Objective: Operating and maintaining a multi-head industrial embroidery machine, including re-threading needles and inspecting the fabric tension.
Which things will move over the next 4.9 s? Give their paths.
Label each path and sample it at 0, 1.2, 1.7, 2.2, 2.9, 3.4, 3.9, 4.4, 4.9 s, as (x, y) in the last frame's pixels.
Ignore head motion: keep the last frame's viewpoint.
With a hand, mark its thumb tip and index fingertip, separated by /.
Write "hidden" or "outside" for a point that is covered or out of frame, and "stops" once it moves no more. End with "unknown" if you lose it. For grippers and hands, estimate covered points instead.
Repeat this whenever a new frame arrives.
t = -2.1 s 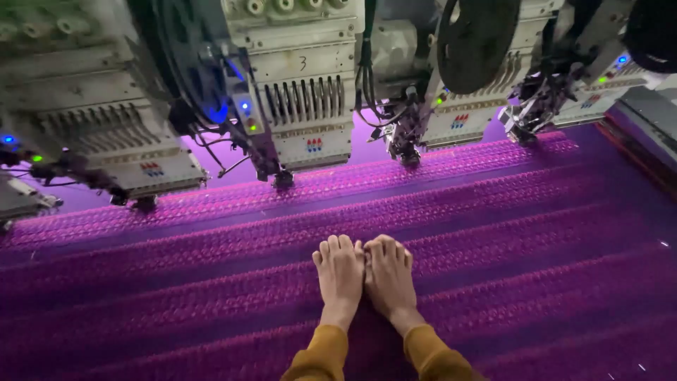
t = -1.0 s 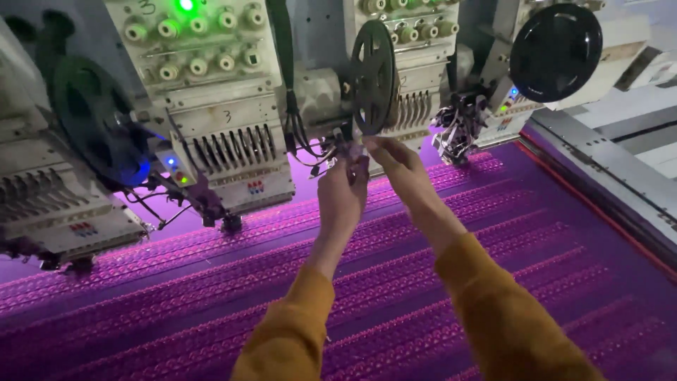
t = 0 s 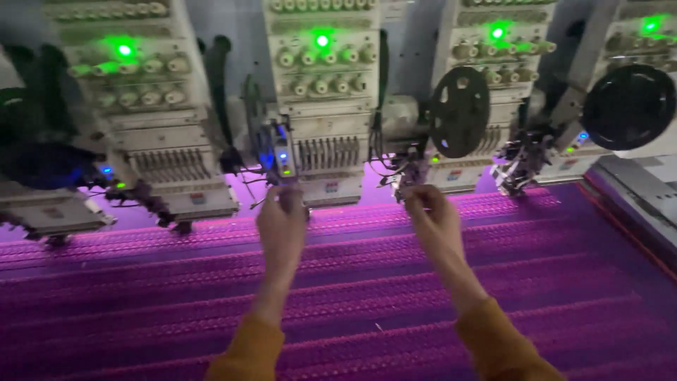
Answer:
left hand: (295, 193)/(292, 187) (228, 204)/(235, 193) (34, 356)/(191, 323) unknown
right hand: (408, 198)/(405, 191) (278, 193)/(235, 157) outside unknown

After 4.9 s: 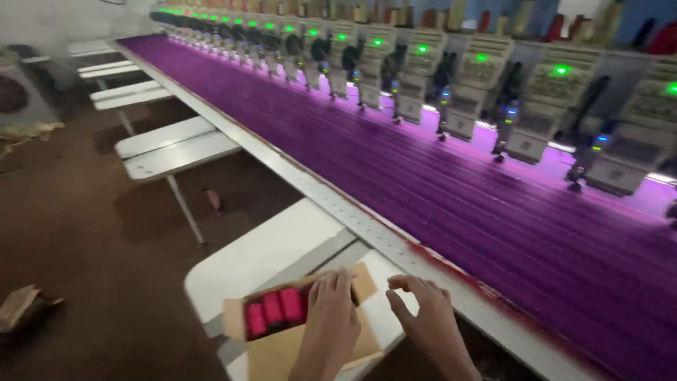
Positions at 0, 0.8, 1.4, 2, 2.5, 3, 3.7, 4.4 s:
left hand: (345, 309)/(354, 276) outside unknown
right hand: (390, 296)/(388, 285) outside unknown

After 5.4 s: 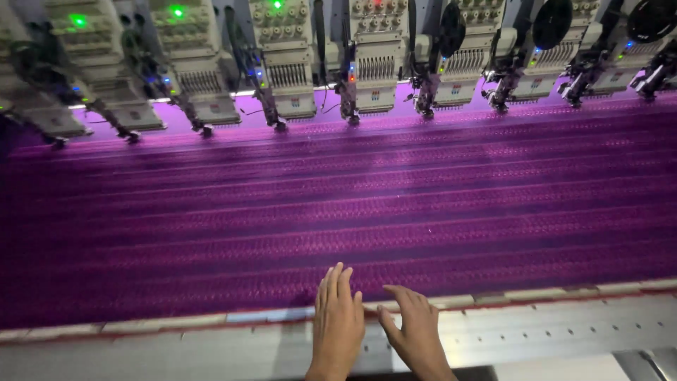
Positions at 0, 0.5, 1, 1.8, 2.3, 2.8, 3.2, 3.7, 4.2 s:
thin pink needle thread: hidden hidden (380, 112) (381, 107) (382, 105) (387, 100) (386, 92) hidden hidden
left hand: (357, 294)/(349, 271) (357, 181)/(351, 168) (375, 121)/(369, 110) (378, 119)/(372, 112) (379, 120)/(373, 115) (380, 119)/(374, 114) (381, 120)/(375, 114) (390, 118)/(381, 109) (407, 182)/(396, 161)
right hand: (380, 311)/(384, 289) (371, 174)/(368, 171) (386, 110)/(389, 109) (384, 109)/(392, 107) (381, 106)/(381, 108) (391, 102)/(390, 104) (392, 91)/(390, 91) (394, 120)/(397, 114) (407, 194)/(409, 177)

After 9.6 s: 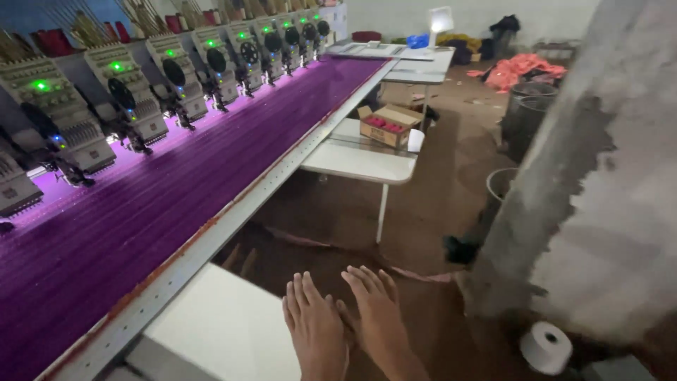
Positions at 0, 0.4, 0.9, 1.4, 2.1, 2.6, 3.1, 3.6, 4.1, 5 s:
left hand: (325, 299)/(305, 276) (316, 291)/(294, 268) (332, 272)/(311, 248) (338, 233)/(316, 214) (340, 176)/(325, 162) (311, 136)/(300, 126) (272, 127)/(261, 124) (222, 137)/(209, 136) (122, 159)/(109, 159) (102, 172)/(101, 174)
right hand: (341, 299)/(343, 275) (329, 293)/(325, 269) (340, 266)/(341, 248) (346, 234)/(347, 218) (346, 172)/(341, 165) (317, 131)/(313, 129) (278, 127)/(271, 122) (226, 138)/(222, 130) (126, 158)/(120, 152) (113, 170)/(106, 165)

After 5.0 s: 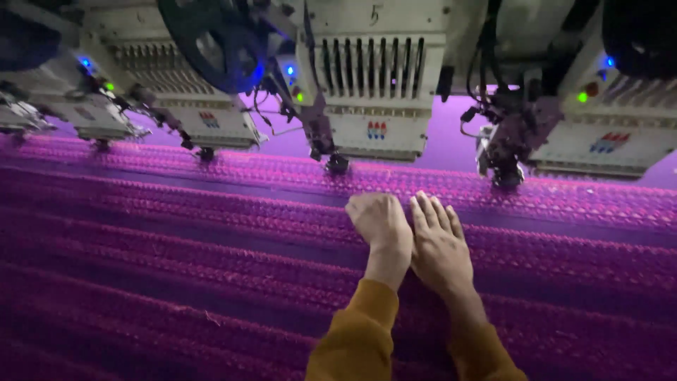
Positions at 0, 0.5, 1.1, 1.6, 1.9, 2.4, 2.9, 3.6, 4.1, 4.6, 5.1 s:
loose pink thread strand: hidden hidden hidden (304, 178) (295, 175) (293, 172) (304, 173) (318, 163) (317, 162) (326, 162) (281, 180)
left hand: (388, 207)/(381, 209) (393, 209)/(387, 208) (294, 256)/(293, 257) (291, 183)/(292, 186) (285, 181)/(286, 181) (278, 181)/(280, 179) (294, 178)/(297, 177) (300, 176)/(300, 172) (307, 170)/(304, 176) (319, 171)/(321, 182) (218, 156)/(223, 156)
right hand: (409, 239)/(413, 201) (404, 230)/(413, 201) (387, 280)/(388, 241) (318, 186)/(315, 176) (302, 171)/(310, 175) (309, 172)/(309, 168) (317, 177)/(315, 172) (329, 167)/(329, 167) (329, 163)/(332, 166) (333, 161)/(335, 162) (283, 182)/(285, 183)

